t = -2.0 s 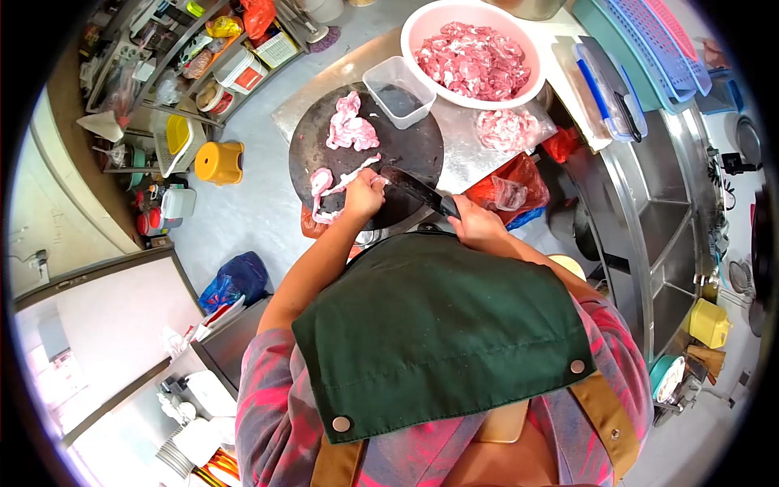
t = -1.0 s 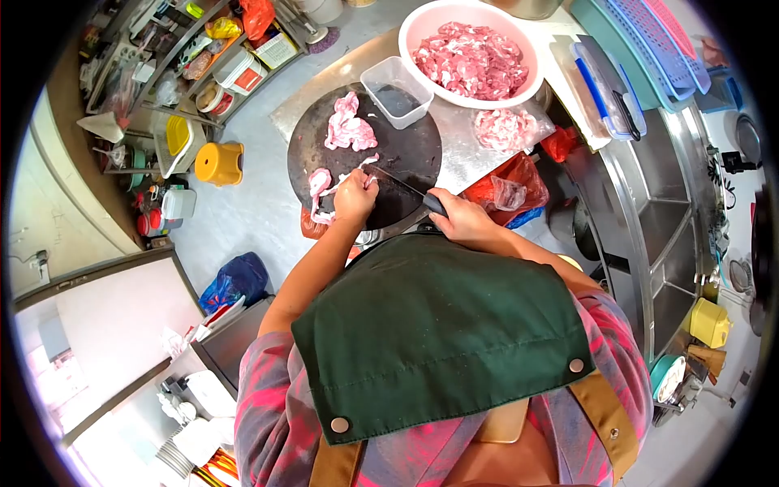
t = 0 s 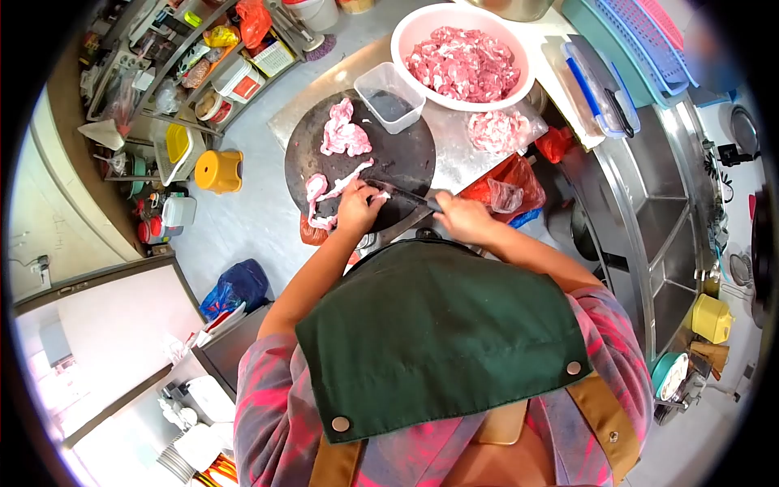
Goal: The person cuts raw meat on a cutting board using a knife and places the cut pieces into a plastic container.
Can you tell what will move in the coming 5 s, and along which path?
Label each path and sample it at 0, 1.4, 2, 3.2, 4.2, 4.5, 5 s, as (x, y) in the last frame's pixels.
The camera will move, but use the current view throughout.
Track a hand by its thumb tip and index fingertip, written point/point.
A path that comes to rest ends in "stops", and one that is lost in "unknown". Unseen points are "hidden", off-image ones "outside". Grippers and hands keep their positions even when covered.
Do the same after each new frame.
thin strip of fatty raw meat: (331, 194) (319, 196) (349, 199) (335, 192) (356, 200) stops
left hand: (383, 198)/(377, 194) (372, 189)/(367, 184) (362, 210)/(350, 194) (368, 193)/(365, 191) (338, 212)/(338, 203) (333, 217)/(334, 218) (336, 206)/(338, 205)
right hand: (437, 214)/(445, 203) (427, 209)/(435, 200) (418, 217)/(426, 205) stops

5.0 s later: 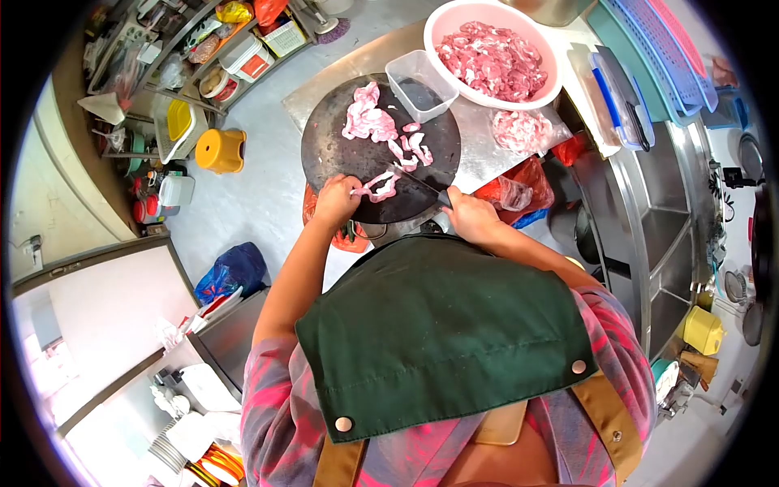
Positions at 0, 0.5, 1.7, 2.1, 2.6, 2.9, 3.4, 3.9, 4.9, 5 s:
cleaver with dark handle: (421, 184) (419, 183) (393, 203) (397, 196) (410, 184) (400, 193) (412, 175) (408, 194) (395, 185) (394, 185)
thin strip of fatty raw meat: (377, 187) (369, 190) (365, 198) (358, 204) (370, 182) (372, 187) (355, 181) (367, 192) hidden hidden
left hand: (356, 193)/(358, 191) (346, 229)/(349, 221) (367, 202)/(364, 199) (359, 215)/(351, 198) (370, 195)/(355, 187) (374, 193)/(371, 188) (352, 185)/(355, 185) (361, 204)/(356, 200) (395, 205)/(393, 197) (388, 199)/(387, 195)
right hand: (445, 209)/(455, 202) (444, 208)/(454, 200) (422, 226)/(433, 214) (420, 218)/(430, 207) (435, 212)/(445, 198) (429, 216)/(438, 207) (435, 204)/(445, 193) (435, 223)/(443, 209) (416, 215)/(429, 206) (416, 218)/(429, 209)

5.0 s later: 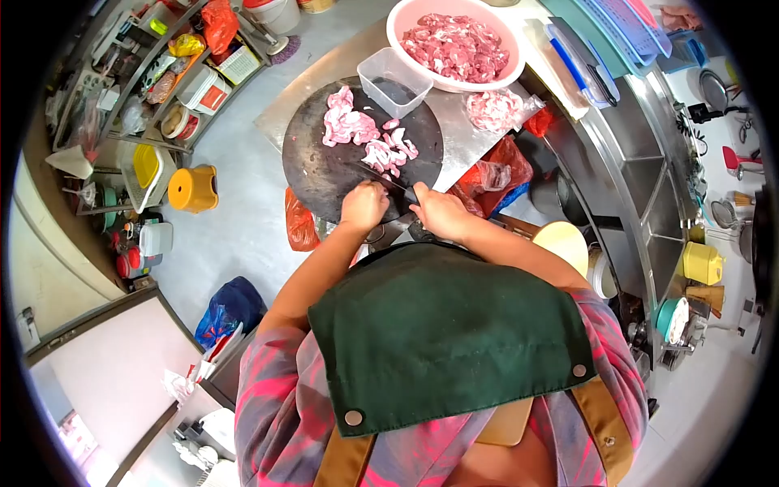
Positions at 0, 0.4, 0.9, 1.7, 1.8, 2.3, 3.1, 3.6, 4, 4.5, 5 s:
cleaver with dark handle: (387, 181) (421, 155) (441, 146) (434, 63) (432, 59) (460, 123) (396, 114) (412, 117) (378, 137) (398, 116) (426, 121)
pile of small cut meat pieces: (389, 151) (389, 151) (407, 137) (395, 78) (395, 87) stops
long branching strip of raw meat: (349, 127) (349, 127) (349, 127) (349, 127) (359, 124) (346, 130) (315, 127) (336, 104) (341, 142) (330, 142) (337, 143)
left hand: (382, 198)/(380, 195) (384, 193)/(365, 161) (413, 160)/(392, 118) (405, 79)/(378, 69) (367, 83)/(353, 71) (328, 111)/(328, 114) (314, 91)/(315, 93) (316, 81)/(314, 80) (339, 122)/(341, 121) (348, 157)/(315, 147) (334, 140)/(325, 142)
right hand: (415, 210)/(426, 199) (445, 194)/(452, 187) (458, 171)/(460, 176) (461, 92)/(455, 75) (461, 89)/(455, 72) (492, 146)/(482, 125) (429, 146)/(426, 127) (452, 157)/(447, 137) (414, 163)/(414, 150) (431, 150)/(430, 133) (460, 160)/(456, 141)

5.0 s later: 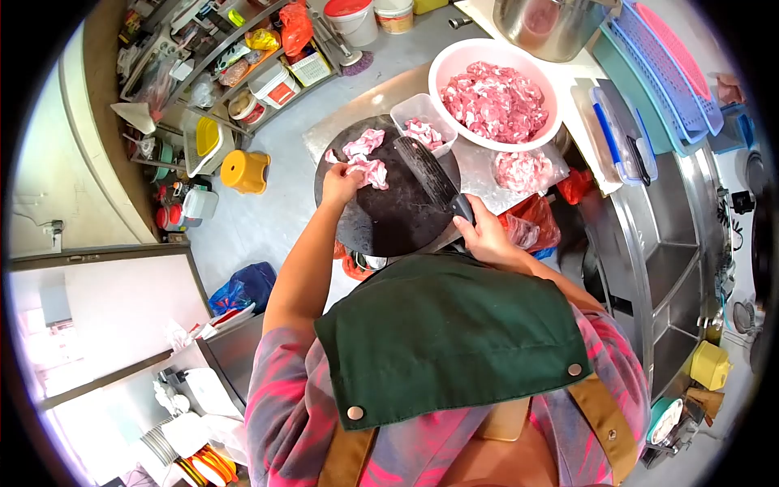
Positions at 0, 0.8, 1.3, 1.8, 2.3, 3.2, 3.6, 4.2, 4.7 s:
cleaver with dark handle: (432, 177) (403, 208) (407, 201) (426, 190) (432, 191) (453, 155) (440, 185) (443, 197) (452, 194)
long branching strip of raw meat: (369, 173) (362, 205) (367, 197) (359, 173) (376, 196) (379, 180) (372, 194) (369, 195) (361, 182)
left hand: (359, 173)/(353, 172) (353, 228)/(348, 225) (358, 211)/(353, 203) (346, 182)/(337, 185) (357, 210)/(355, 212) (348, 181)/(345, 182) (339, 190)/(333, 176) (355, 203)/(363, 198) (343, 195)/(343, 184)
right hand: (455, 219)/(458, 200) (431, 230)/(440, 220) (435, 222)/(445, 216) (449, 217)/(456, 209) (455, 221)/(460, 206) (472, 203)/(480, 184) (462, 217)/(466, 199) (469, 224)/(474, 212) (479, 223)/(482, 207)

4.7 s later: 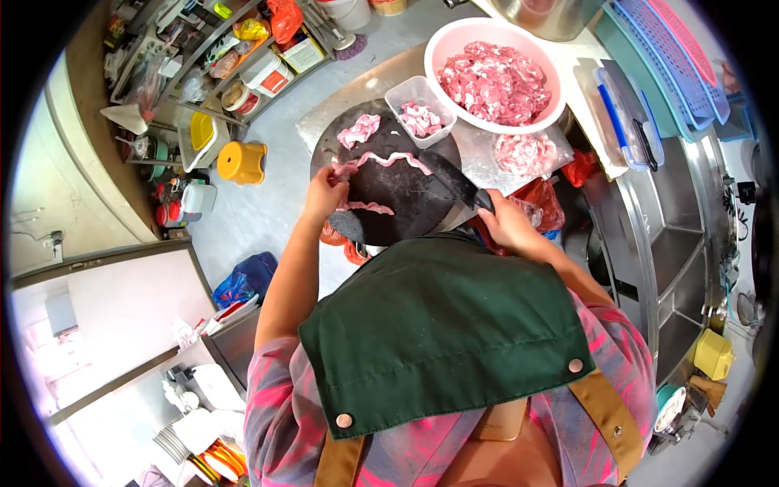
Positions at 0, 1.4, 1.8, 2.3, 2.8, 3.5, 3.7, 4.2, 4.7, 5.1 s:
cleaver with dark handle: (453, 180) (434, 190) (394, 183) (432, 200) (429, 199) (424, 189) (428, 186) (430, 197) (409, 196) (410, 197)
long branching strip of raw meat: (358, 170) (349, 190) (347, 190) (347, 190) (354, 181) (354, 176) (351, 183) stops
left hand: (339, 185)/(339, 173) (402, 204)/(395, 189) (402, 197)/(399, 195) (388, 211)/(394, 208) (378, 195)/(377, 192) (345, 175)/(340, 176) (403, 181)/(397, 181) (390, 201)/(387, 186) (385, 197)/(388, 192) (380, 193)/(383, 188)
right hand: (481, 210)/(484, 193) (455, 221)/(453, 203) (424, 211)/(425, 200) (455, 232)/(455, 210) (449, 224)/(449, 209) (446, 216)/(447, 202) (448, 215)/(451, 195) (450, 226)/(450, 206) (447, 220)/(443, 208) (440, 222)/(441, 209)

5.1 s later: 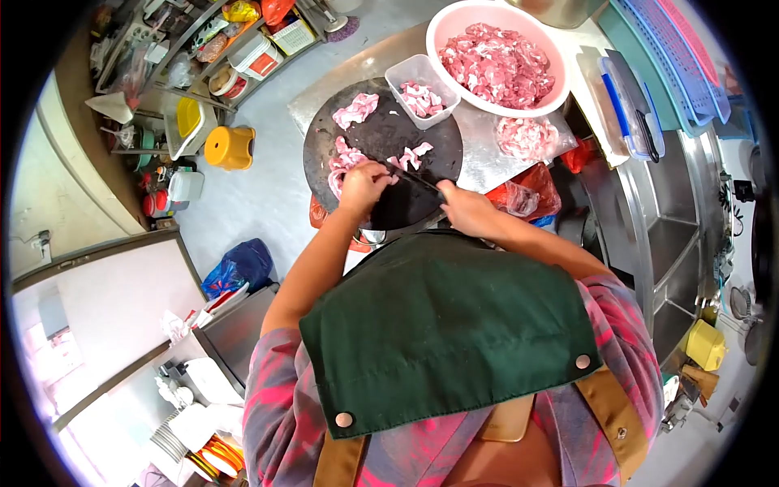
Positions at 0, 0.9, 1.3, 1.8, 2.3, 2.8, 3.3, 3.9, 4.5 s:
cleaver with dark handle: (411, 179) (420, 180) (403, 190) (418, 169) (395, 175) (414, 175) (422, 178) (438, 155) (393, 118)
long branching strip of raw meat: (344, 164) (351, 174) (346, 175) (353, 186) (332, 176) (346, 184) (369, 180) (377, 179) (355, 175)
left hand: (379, 175)/(382, 170) (378, 195)/(372, 181) (382, 199)/(376, 188) (356, 167)/(357, 166) (303, 171)/(301, 168) (335, 167)/(337, 166) (389, 192)/(386, 178) (379, 176)/(379, 172) (375, 191)/(370, 175)
right hand: (443, 205)/(444, 192) (442, 212)/(443, 191) (432, 219)/(434, 205) (438, 201)/(442, 182) (424, 210)/(423, 186) (432, 201)/(434, 183) (450, 207)/(450, 185) (458, 199)/(464, 174) (379, 179)/(386, 144)

